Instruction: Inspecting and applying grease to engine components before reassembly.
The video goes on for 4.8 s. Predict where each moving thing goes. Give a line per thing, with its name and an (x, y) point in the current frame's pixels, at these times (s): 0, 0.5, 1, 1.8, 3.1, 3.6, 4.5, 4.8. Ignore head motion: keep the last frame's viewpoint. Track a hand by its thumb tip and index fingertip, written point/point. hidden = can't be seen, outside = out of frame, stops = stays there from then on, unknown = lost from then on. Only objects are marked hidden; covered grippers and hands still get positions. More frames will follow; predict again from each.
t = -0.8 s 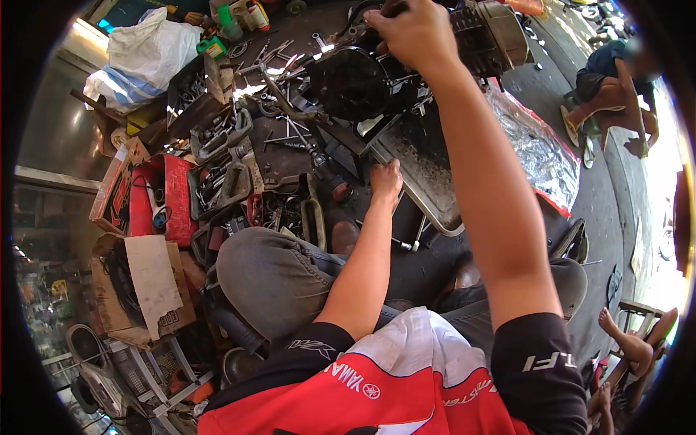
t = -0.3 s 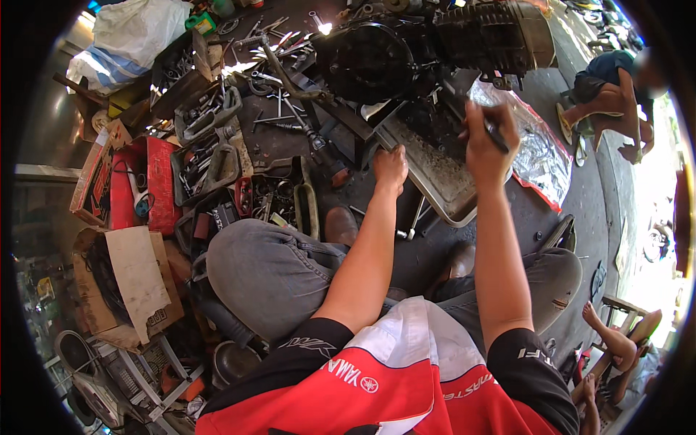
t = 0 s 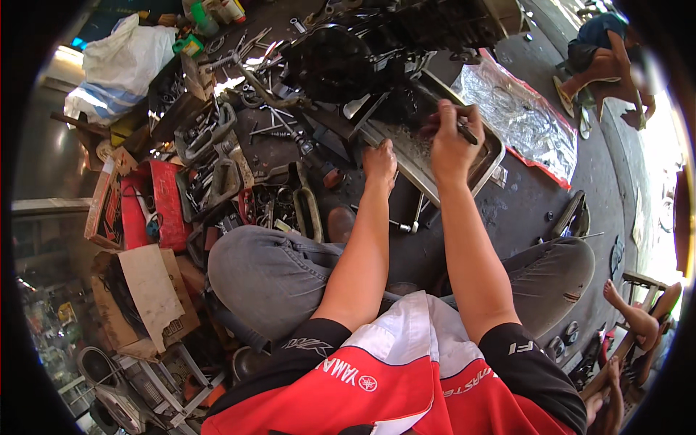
rectangular metal tray: (428, 142) (423, 139) (461, 170) (521, 196) stops
small black-handled paintbrush: (459, 124) (432, 143) (522, 213) stops
dark greasy rag: hidden hidden (553, 284) (553, 284) (561, 151) (448, 158) (412, 108) (402, 25)
left hand: (387, 145)/(387, 145) (377, 153)/(375, 154) (423, 170)/(414, 176) (449, 179)/(435, 181) (573, 175)/(571, 159) (471, 154)/(466, 145) (301, 112)/(285, 85) (325, 159)/(312, 113)
right hand: (442, 94)/(446, 105) (428, 144)/(436, 142) (479, 211)/(482, 212) (530, 254)/(532, 258) (589, 163)/(573, 138) (464, 156)/(466, 137) (403, 109)/(407, 91) (363, 49)/(394, 21)

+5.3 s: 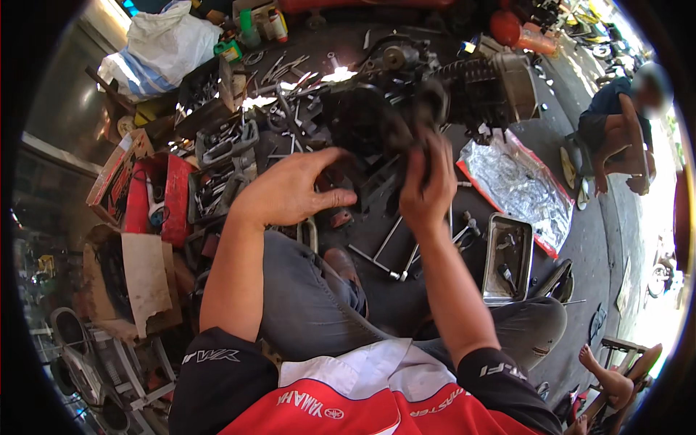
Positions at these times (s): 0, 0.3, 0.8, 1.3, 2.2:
dark greasy rag: (411, 122) (363, 130) (430, 136) (418, 171) (428, 143)
left hand: (355, 201)/(349, 159) (338, 193)/(330, 156) (315, 200)/(313, 165) (335, 197)/(333, 162) (320, 196)/(316, 161)
right hand: (401, 143)/(413, 123) (323, 100)/(355, 86) (419, 142)/(442, 135) (412, 171)/(418, 166) (442, 176)/(443, 160)

